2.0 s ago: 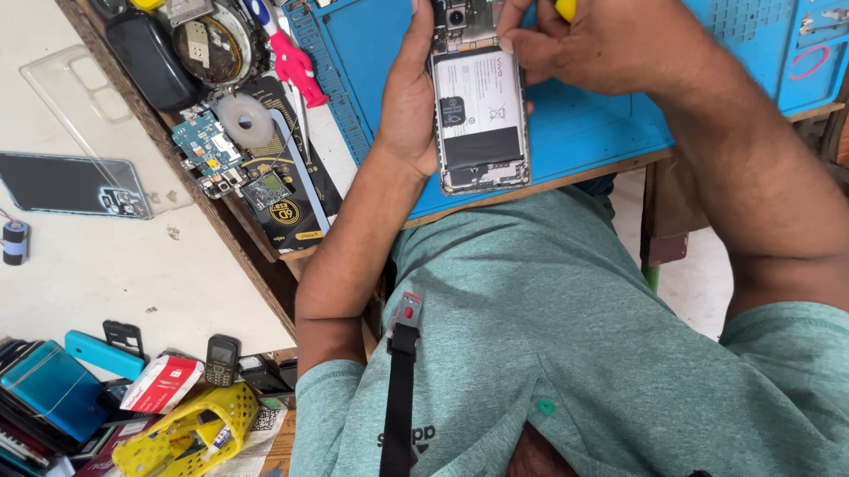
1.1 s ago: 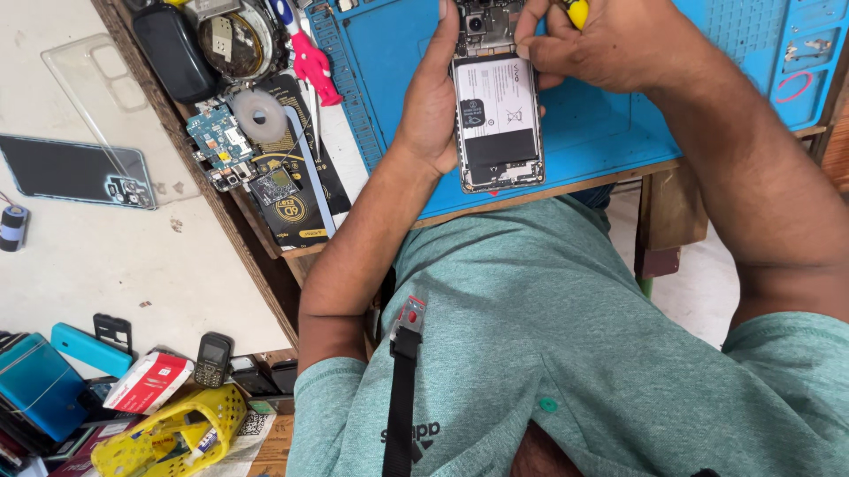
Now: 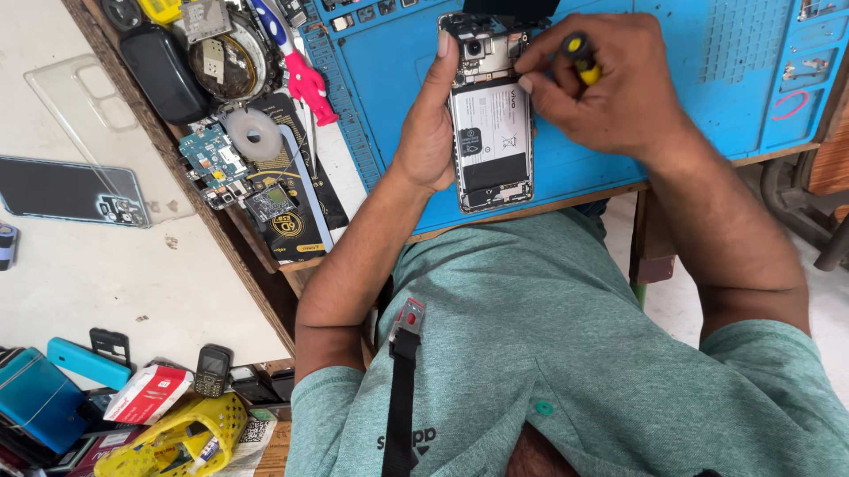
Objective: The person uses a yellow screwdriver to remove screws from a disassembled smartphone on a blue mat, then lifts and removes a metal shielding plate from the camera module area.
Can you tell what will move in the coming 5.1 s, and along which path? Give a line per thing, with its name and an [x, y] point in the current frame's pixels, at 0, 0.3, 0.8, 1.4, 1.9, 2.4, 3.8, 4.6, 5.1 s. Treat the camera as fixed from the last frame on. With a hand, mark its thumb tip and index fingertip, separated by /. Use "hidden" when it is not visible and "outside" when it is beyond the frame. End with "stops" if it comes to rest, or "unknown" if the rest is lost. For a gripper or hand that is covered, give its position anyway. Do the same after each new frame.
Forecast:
yellow and black screwdriver: [582, 58] [558, 81] [522, 126] [523, 124] [513, 99] [508, 85] [527, 240] [551, 131] [587, 71]
black shielding plate with film flap: [496, 16] [496, 16] [496, 16] [496, 16] [496, 16] [496, 16] [496, 16] [495, 64] [496, 50]
left hand: [439, 45]/[518, 48] [440, 49]/[513, 50] [425, 52]/[506, 57] [422, 51]/[500, 42] [438, 56]/[485, 22] [453, 62]/[485, 11] [449, 63]/[492, 4] [421, 65]/[494, 12] [441, 53]/[515, 12]
right hand: [532, 79]/[537, 67] [517, 80]/[523, 66] [518, 104]/[501, 76] [501, 104]/[495, 89] [483, 100]/[477, 82] [482, 99]/[484, 71] [512, 195]/[479, 183] [520, 103]/[519, 80] [552, 55]/[545, 35]

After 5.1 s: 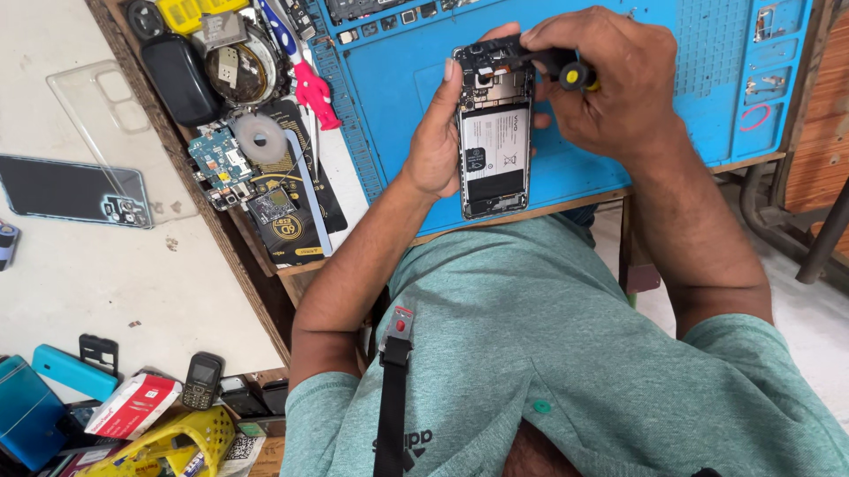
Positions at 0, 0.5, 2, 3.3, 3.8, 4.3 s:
yellow and black screwdriver: [578, 77] [574, 89] [580, 88] [558, 111] [556, 106] [555, 117]
black shielding plate with film flap: [496, 57] [487, 66] [458, 61] [466, 69] [466, 77] [468, 82]
left hand: [443, 62]/[510, 27] [440, 57]/[500, 28] [422, 54]/[479, 22] [476, 78]/[498, 85] [470, 77]/[499, 84] [471, 78]/[499, 92]
right hand: [546, 64]/[540, 44] [529, 76]/[530, 60] [509, 63]/[552, 48] [529, 62]/[526, 60] [534, 73]/[536, 64] [530, 75]/[529, 68]

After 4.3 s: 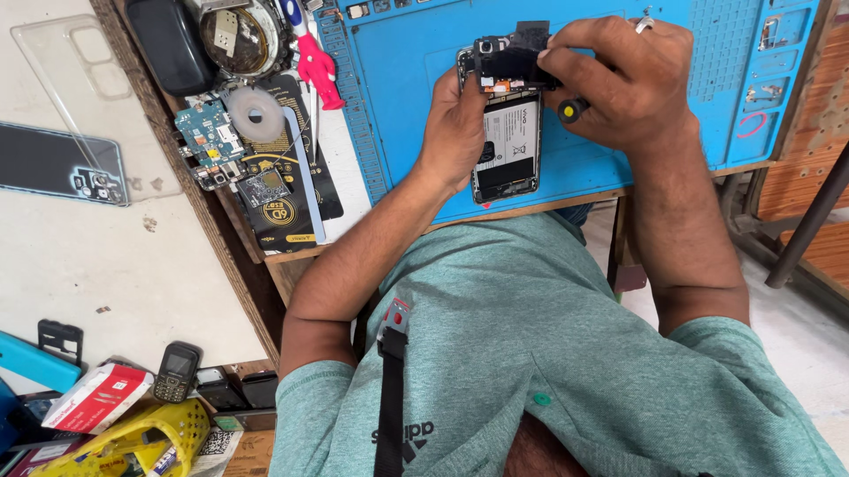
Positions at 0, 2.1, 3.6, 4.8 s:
yellow and black screwdriver: [572, 110] hidden [592, 74] [598, 64]
black shielding plate with film flap: [512, 60] hidden [519, 48] [526, 41]
left hand: [483, 68]/[510, 85] [490, 51]/[536, 56] [507, 65]/[529, 75] [505, 62]/[533, 64]

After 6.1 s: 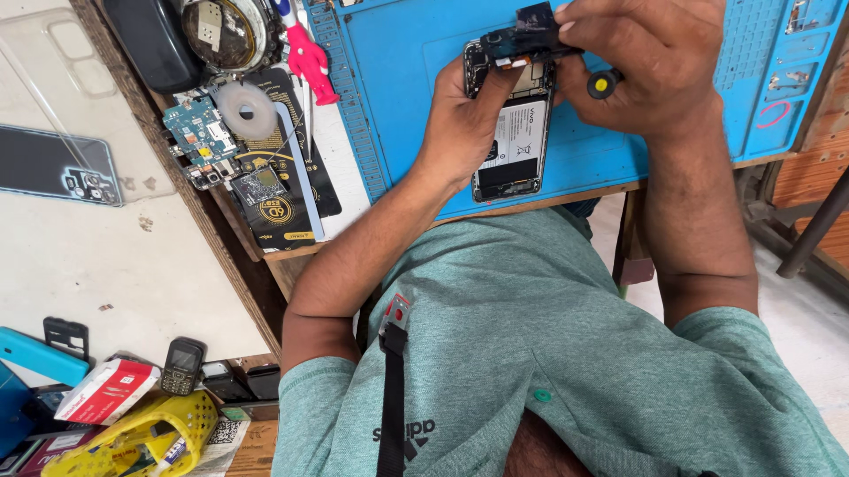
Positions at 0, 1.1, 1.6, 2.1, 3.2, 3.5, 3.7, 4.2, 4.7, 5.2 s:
opened smartphone with exposed battery: [513, 115] [508, 118] [512, 120] [514, 126] [515, 127] [515, 129] [515, 130] [516, 132] [520, 132] [520, 146]
yellow and black screwdriver: [604, 83] hidden [652, 7] [613, 25] [596, 124] [584, 106] [571, 102] [568, 97] [602, 65] [598, 68]
black shielding plate with film flap: [525, 40] hidden [554, 16] [552, 23] [572, 22] stops
left hand: [514, 63]/[534, 66] [510, 51]/[545, 60] [526, 72]/[551, 66] [541, 85]/[557, 72] [538, 99]/[540, 80] [541, 102]/[545, 76] [535, 110]/[546, 76] [529, 110]/[542, 76] [526, 101]/[526, 66] [521, 114]/[510, 69]

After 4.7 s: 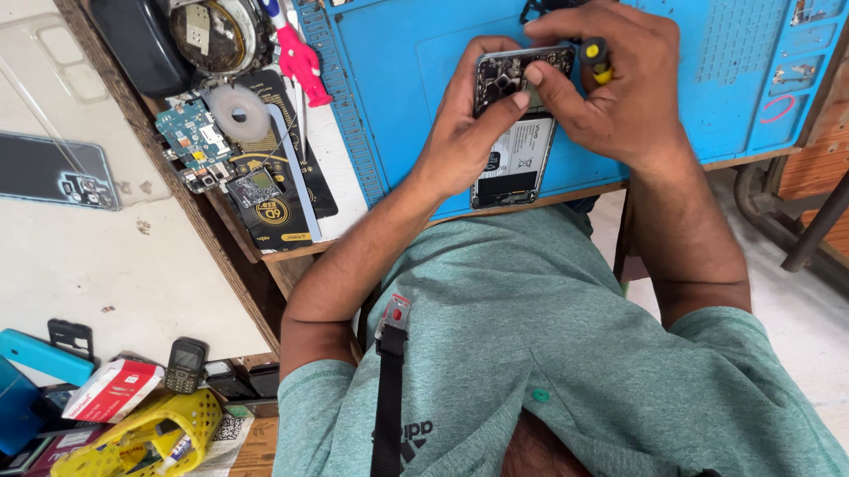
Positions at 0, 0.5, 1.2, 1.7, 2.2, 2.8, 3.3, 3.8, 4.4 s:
opened smartphone with exposed battery: [515, 129] [515, 142] [511, 158] stops
yellow and black screwdriver: [597, 60] [594, 63] [577, 80] [575, 81] [575, 83] [570, 83] [571, 85] [571, 85] [561, 68]
left hand: [522, 97]/[521, 61] [516, 110]/[505, 64] [503, 129]/[495, 92] [500, 125]/[492, 98] [502, 127]/[494, 98] [489, 128]/[483, 98] [484, 120]/[480, 101] [481, 130]/[478, 84] [488, 130]/[485, 84]
right hand: [540, 69]/[542, 41] [527, 77]/[532, 65] [520, 96]/[520, 86] [519, 92]/[519, 83] [519, 95]/[520, 86] [518, 95]/[517, 86] [516, 96]/[516, 87] [518, 106]/[519, 88] [501, 107]/[520, 94]

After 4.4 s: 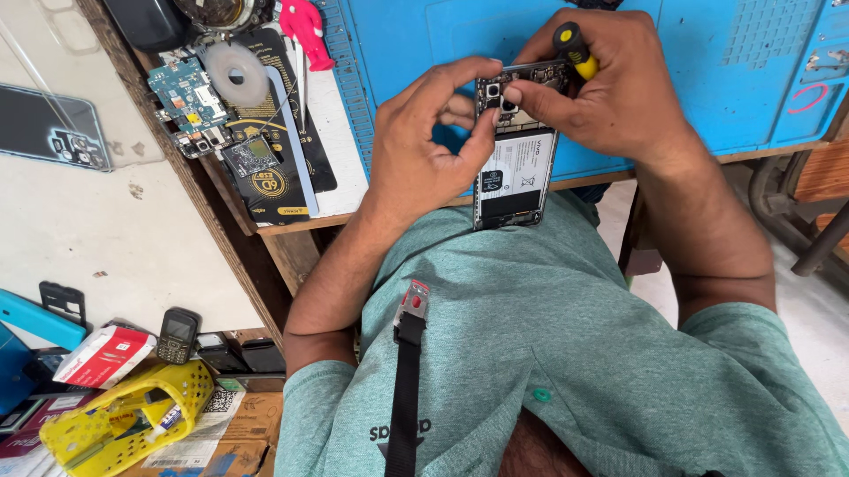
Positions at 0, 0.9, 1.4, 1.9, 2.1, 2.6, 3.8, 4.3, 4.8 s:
yellow and black screwdriver: [576, 49] [578, 42] [574, 50] [593, 58] [592, 88] [571, 101] [596, 40] [603, 42] [602, 53]
right hand: [509, 90]/[530, 76] [524, 77]/[516, 78] [525, 76]/[516, 74] [522, 90]/[531, 68] [521, 92]/[535, 77] [564, 80]/[543, 80] [536, 103]/[550, 81] [536, 90]/[545, 76] [546, 78]/[543, 72]

